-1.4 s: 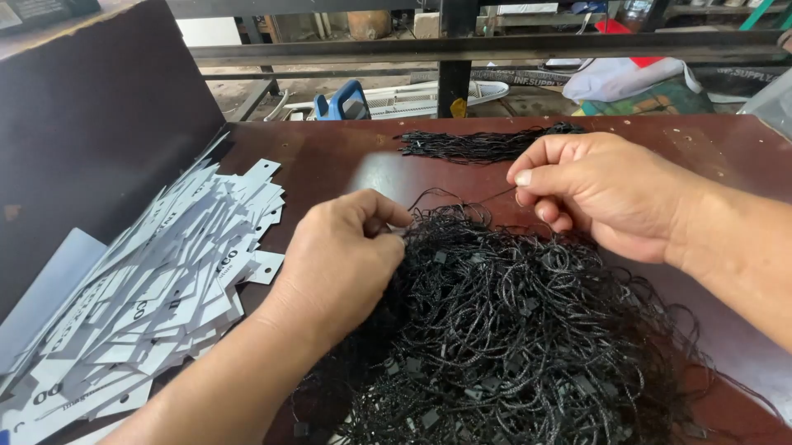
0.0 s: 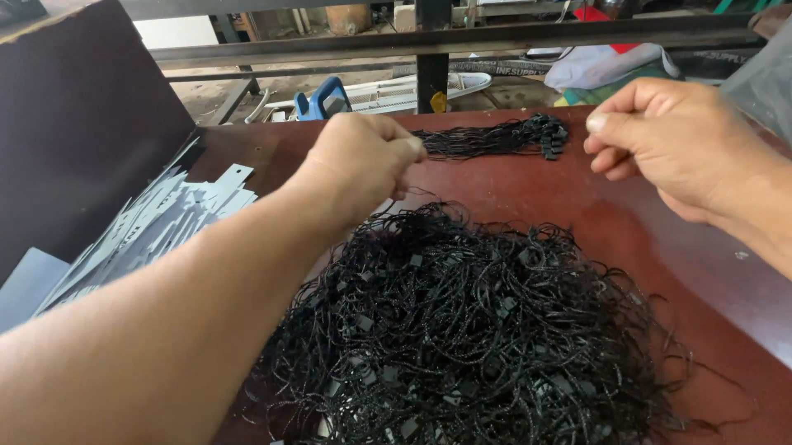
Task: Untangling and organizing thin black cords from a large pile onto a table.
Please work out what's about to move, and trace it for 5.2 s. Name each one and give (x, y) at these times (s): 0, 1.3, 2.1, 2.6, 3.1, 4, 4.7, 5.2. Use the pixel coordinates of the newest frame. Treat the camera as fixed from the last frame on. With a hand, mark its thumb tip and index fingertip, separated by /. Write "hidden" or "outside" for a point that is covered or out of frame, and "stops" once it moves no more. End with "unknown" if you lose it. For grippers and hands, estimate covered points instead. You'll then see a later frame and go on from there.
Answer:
thin black cord: (505, 138) (469, 157) (455, 157) hidden hidden hidden hidden hidden
thin black cord: hidden hidden hidden (450, 225) (464, 188) (467, 191) (475, 140) (477, 167)
left hand: (416, 147)/(423, 163) (361, 166)/(372, 149) (387, 220)/(404, 203) (381, 214)/(398, 201) (387, 163)/(398, 145) (393, 190)/(377, 153) (372, 146)/(383, 166) (380, 169)/(392, 177)
right hand: (594, 123)/(598, 128) (580, 155)/(569, 158) (488, 188)/(469, 184) (456, 233)/(453, 231) (484, 150)/(485, 148) (490, 160)/(476, 161) (573, 121)/(569, 119) (557, 162)/(553, 157)

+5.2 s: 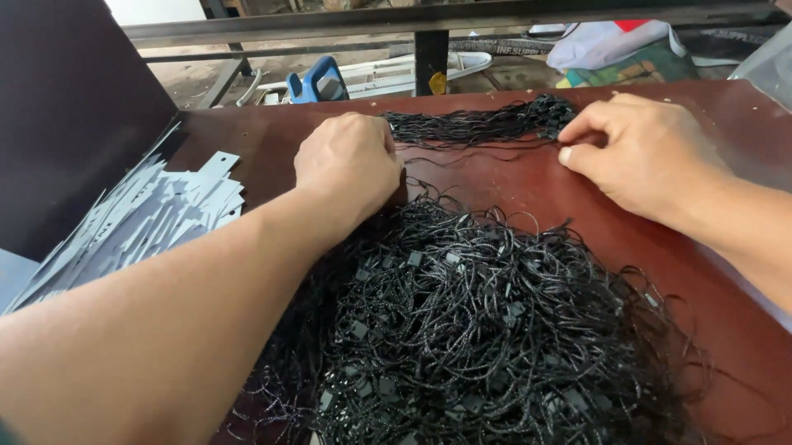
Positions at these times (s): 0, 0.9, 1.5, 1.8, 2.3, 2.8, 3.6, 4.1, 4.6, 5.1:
thin black cord: (480, 156) (488, 150) (481, 140) (473, 141) (471, 138) hidden hidden hidden hidden hidden
thin black cord: hidden hidden hidden hidden hidden hidden (440, 205) (441, 198) (432, 208) (400, 179)
left hand: (376, 159)/(389, 167) (438, 167)/(408, 166) (413, 146)/(396, 136) (391, 143)/(390, 129) (450, 148)/(424, 141) (335, 185)/(355, 170) (318, 162)/(329, 148) (405, 229)/(400, 224) (389, 241)/(381, 247) (329, 160)/(370, 151)
right hand: (567, 151)/(562, 145) (584, 162)/(564, 150) (564, 152)/(557, 139) (564, 151)/(553, 144) (539, 164)/(530, 137) (527, 161)/(509, 154) (458, 206)/(440, 204) (471, 174)/(465, 183) (472, 171)/(467, 177) (442, 154)/(429, 160)

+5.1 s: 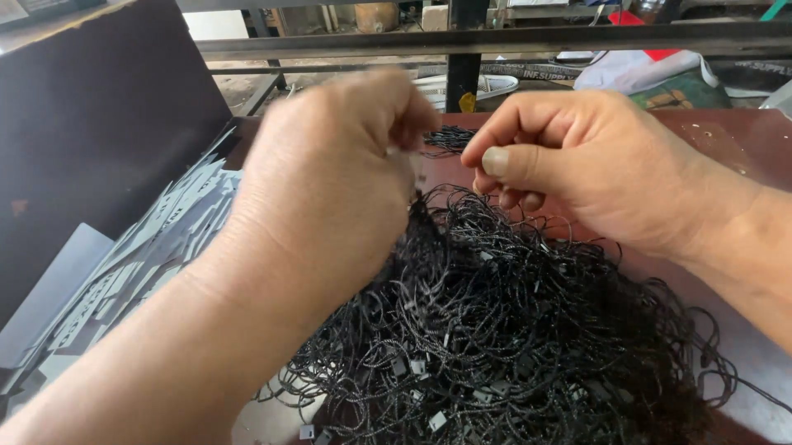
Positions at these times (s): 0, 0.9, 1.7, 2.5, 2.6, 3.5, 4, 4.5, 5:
thin black cord: (443, 179) (456, 165) (505, 156) (498, 154) (500, 158) (495, 155) hidden hidden hidden
thin black cord: hidden hidden hidden hidden hidden hidden hidden (406, 197) (480, 177)
left hand: (386, 158)/(422, 152) (433, 178)/(462, 92) (415, 139)/(429, 159) (473, 180)/(450, 175) (471, 171)/(448, 168) (436, 141)/(448, 143) (410, 191)/(415, 200) (399, 176)/(407, 184) (485, 167)/(465, 161)
right hand: (481, 160)/(467, 166) (444, 161)/(472, 175) (592, 159)/(594, 167) (573, 170)/(563, 168) (572, 166)/(561, 163) (562, 168)/(544, 158) (571, 177)/(555, 181) (574, 174)/(558, 179) (476, 175)/(466, 150)

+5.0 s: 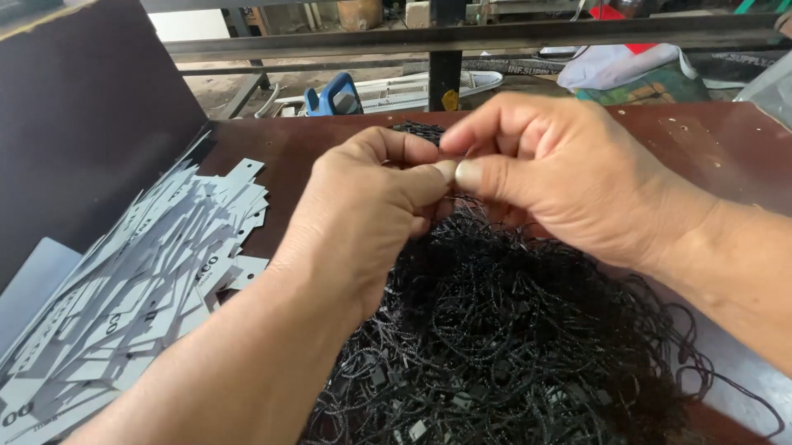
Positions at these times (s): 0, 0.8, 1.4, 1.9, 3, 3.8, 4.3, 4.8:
thin black cord: (455, 179) (468, 170) (459, 153) (441, 149) (483, 155) (490, 162) (477, 155) (468, 158)
left hand: (459, 170)/(439, 164) (441, 191)/(449, 210) (426, 192)/(456, 172) (431, 169)/(452, 154) (391, 151)/(403, 173) (455, 169)/(437, 179) (431, 158)/(426, 160) (432, 159)/(424, 160)
right hand: (452, 177)/(441, 152) (506, 157)/(514, 154) (496, 156)/(489, 160) (474, 179)/(458, 165) (576, 152)/(574, 157) (556, 171)/(547, 175) (541, 177)/(524, 167) (529, 174)/(493, 161)

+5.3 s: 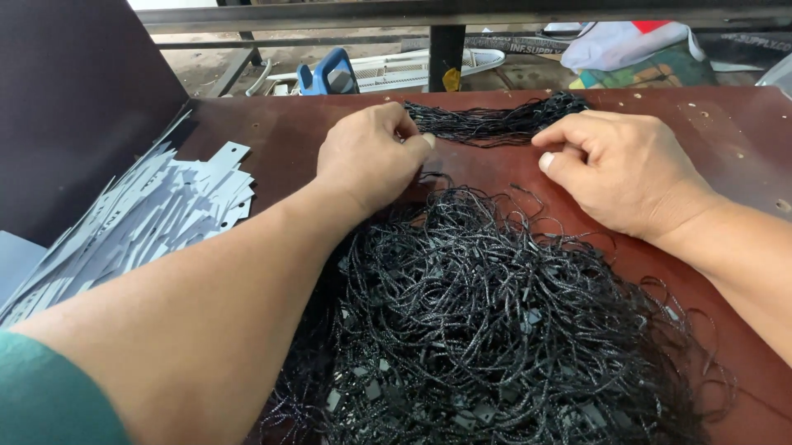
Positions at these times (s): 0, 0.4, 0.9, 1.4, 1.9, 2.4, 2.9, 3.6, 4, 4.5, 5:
thin black cord: hidden hidden hidden hidden hidden hidden hidden (570, 228) (570, 214) (591, 175) (622, 145)
left hand: (424, 137)/(417, 147) (425, 208)/(408, 220) (419, 213)/(412, 211) (412, 213)/(409, 216) (410, 210)/(409, 213) (409, 211)/(408, 212) (409, 209)/(409, 212) (426, 223)/(418, 214) (608, 292)/(564, 216) (587, 208)/(578, 239) (497, 260)/(542, 243)
right hand: (551, 158)/(538, 152) (550, 157)/(537, 153) (546, 234)/(530, 234) (557, 235)/(546, 240) (588, 215)/(559, 208) (575, 235)/(551, 223) (570, 224)/(543, 219) (592, 222)/(580, 211) (562, 195)/(571, 206) (622, 142)/(616, 154) (716, 91)/(712, 60)

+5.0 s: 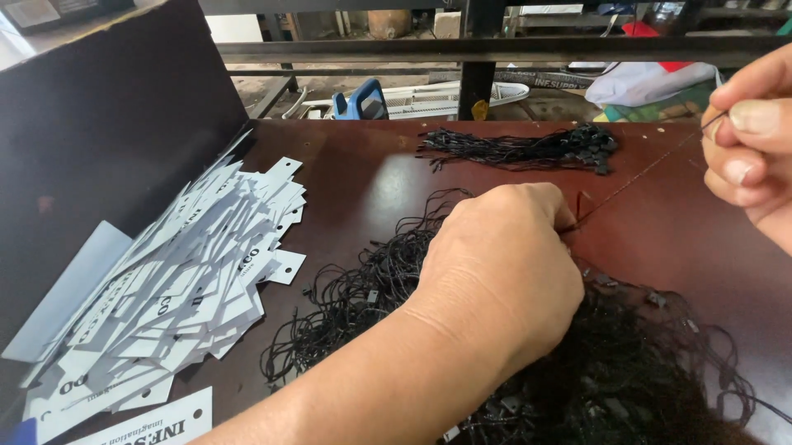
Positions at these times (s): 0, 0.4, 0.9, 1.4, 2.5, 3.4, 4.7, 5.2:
thin black cord: (643, 171) (641, 183) (645, 197) (701, 144) (519, 169) (522, 168) hidden hidden
thin black cord: hidden hidden hidden hidden hidden hidden (453, 204) (481, 217)
left hand: (531, 263)/(570, 253) (623, 220)/(629, 239) (563, 253)/(570, 278) (688, 202)/(674, 248) (423, 163)/(429, 168) (461, 165)/(454, 173) (411, 207)/(426, 199) (413, 208)/(426, 201)
right hand: (731, 128)/(726, 101) (659, 163)/(670, 139) (745, 124)/(748, 109) (734, 74)/(721, 64) (608, 171)/(598, 177) (596, 175)/(573, 173) (476, 198)/(467, 208) (536, 210)/(507, 213)

